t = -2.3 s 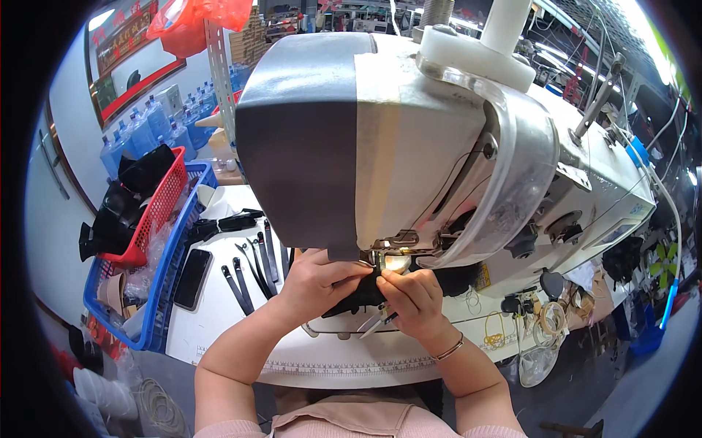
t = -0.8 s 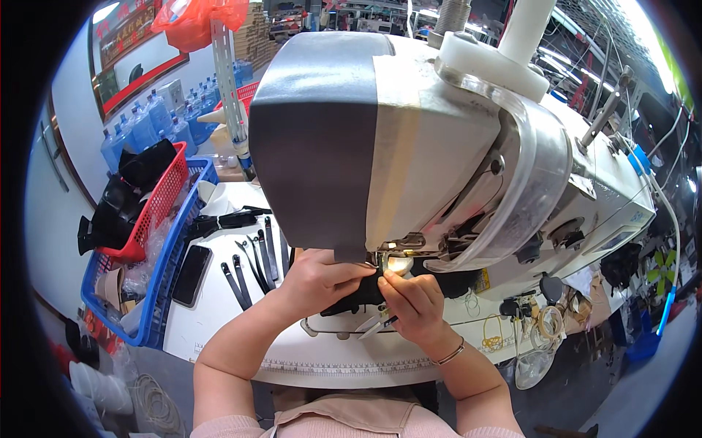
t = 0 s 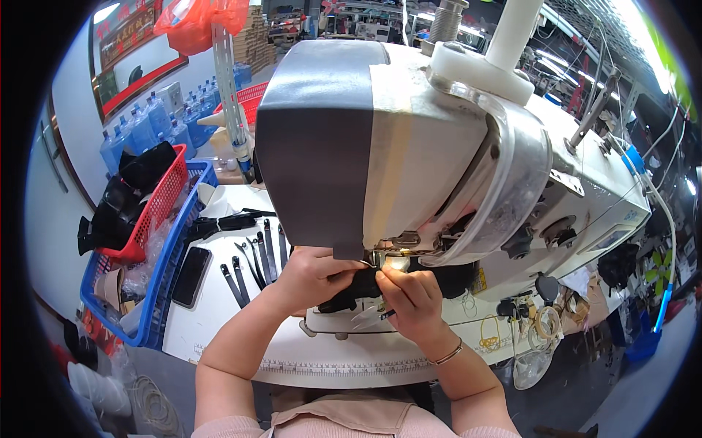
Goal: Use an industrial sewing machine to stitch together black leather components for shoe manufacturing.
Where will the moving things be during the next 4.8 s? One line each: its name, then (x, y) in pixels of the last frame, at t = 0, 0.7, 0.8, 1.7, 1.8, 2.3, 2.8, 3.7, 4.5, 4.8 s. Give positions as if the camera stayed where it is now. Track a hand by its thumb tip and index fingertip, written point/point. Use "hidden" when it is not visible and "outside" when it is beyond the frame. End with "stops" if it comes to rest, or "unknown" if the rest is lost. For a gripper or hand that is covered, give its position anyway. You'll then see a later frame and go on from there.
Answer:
black leather boot upper with strap: (355, 291) (356, 286) (355, 286) (370, 277) (366, 276) (370, 273) (374, 275) (373, 280) (352, 288) (346, 290)
small metal thread snips: (380, 316) (373, 314) (368, 316) hidden hidden hidden hidden (530, 301) (390, 322) (379, 313)
left hand: (351, 274)/(362, 265) (339, 286)/(358, 269) (338, 283)/(358, 269) (355, 276)/(364, 273) (353, 275)/(362, 273) (359, 274)/(368, 271) (359, 277)/(370, 272) (359, 283)/(370, 276) (347, 275)/(355, 263) (352, 263)/(359, 260)
right hand: (389, 294)/(381, 277) (385, 294)/(377, 274) (385, 293)/(376, 275) (647, 211)/(642, 216) (632, 230)/(626, 227) (635, 236)/(628, 230) (625, 242)/(620, 237) (536, 282)/(537, 289) (397, 296)/(392, 286) (380, 293)/(372, 281)

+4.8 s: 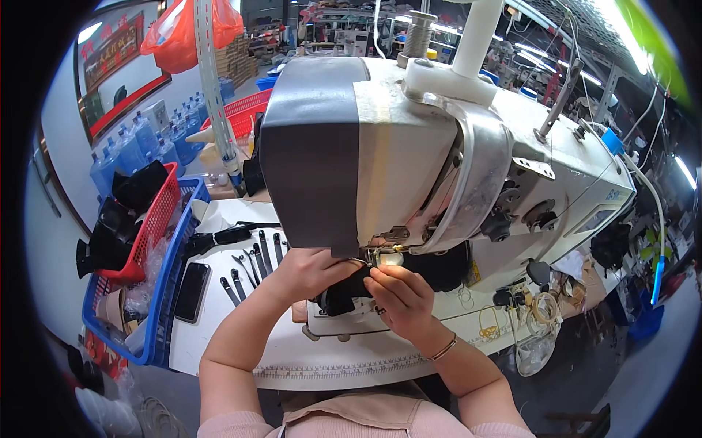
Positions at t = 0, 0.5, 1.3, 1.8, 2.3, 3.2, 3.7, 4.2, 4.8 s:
black leather boot upper with strap: (346, 291) (353, 289) (369, 284) (369, 285) (351, 293) (354, 289) (361, 288) (364, 285) (367, 283)
small metal thread snips: (378, 311) (540, 263) (640, 208) (627, 229) (380, 305) (368, 310) (375, 312) hidden hidden
left hand: (349, 266)/(355, 262) (348, 299)/(363, 271) (346, 294)/(366, 272) (347, 298)/(365, 274) (342, 278)/(355, 264) (340, 301)/(359, 271) (340, 297)/(362, 270) (339, 294)/(360, 270) (339, 298)/(364, 276)
right hand: (378, 292)/(370, 281) (461, 305)/(459, 293) (633, 199)/(630, 193) (623, 218)/(622, 213) (380, 289)/(375, 275) (375, 293)/(371, 277) (373, 293)/(373, 277) (511, 273)/(512, 263) (630, 206)/(625, 201)

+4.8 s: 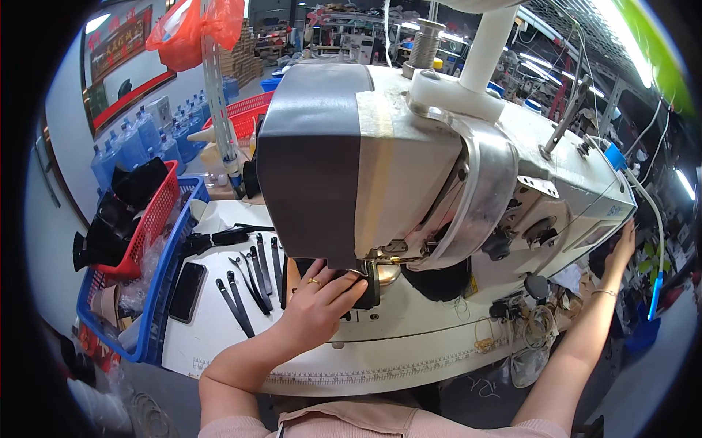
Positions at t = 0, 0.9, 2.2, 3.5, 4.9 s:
black leather boot upper with strap: (365, 291) (369, 293) (343, 304) (342, 296) (275, 274)
small metal thread snips: hidden hidden (369, 321) hidden (588, 241)
left hand: (336, 304)/(363, 284) (340, 307)/(364, 285) (348, 283)/(359, 274) (347, 272)/(346, 268) (214, 272)/(232, 257)
right hand: (631, 221)/(626, 216) (635, 214)/(632, 210) (379, 298)/(372, 288) (535, 290)/(537, 280) (592, 245)/(612, 217)

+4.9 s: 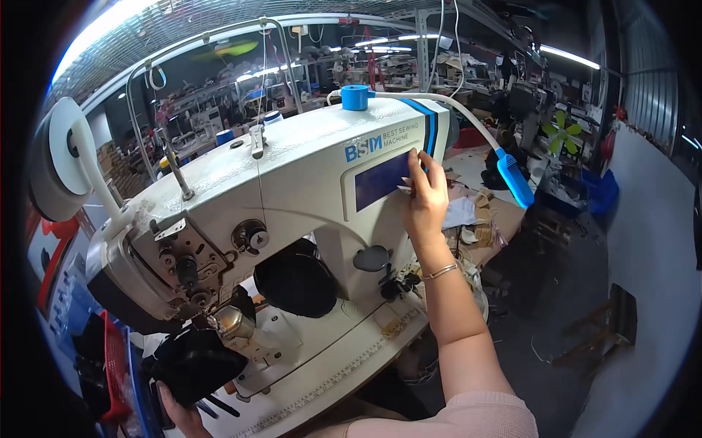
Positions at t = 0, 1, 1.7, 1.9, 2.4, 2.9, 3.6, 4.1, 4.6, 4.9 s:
black leather boot upper with strap: (197, 364) (193, 366) (209, 367) (211, 372) (218, 397) (212, 412) (198, 404) (187, 418) (188, 388) (195, 369)
small metal thread snips: (406, 188) (380, 224) (290, 361) (269, 390) (250, 416) (191, 400) (243, 426) (245, 404) (248, 381) (250, 367)
left hand: (159, 381)/(164, 366) (159, 393)/(163, 380) (185, 397)/(178, 385) (203, 411)/(185, 398) (191, 411)/(193, 403) (187, 416)/(188, 407) (186, 424)/(182, 410) (169, 431)/(152, 421) (144, 394)/(145, 384) (242, 404)/(208, 397)
right hand: (419, 186)/(412, 150) (391, 217)/(378, 179) (308, 354)/(291, 349) (255, 390)/(239, 379) (230, 422)/(220, 416) (199, 402)/(185, 391) (246, 437)/(215, 391) (155, 370)/(146, 347) (236, 403)/(232, 380) (224, 381)/(223, 369)

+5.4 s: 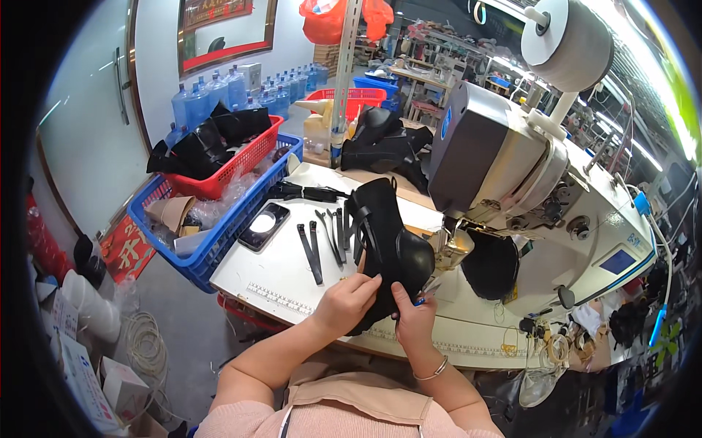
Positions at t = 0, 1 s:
left hand: (375, 290)/(378, 278) (359, 251)/(358, 246)

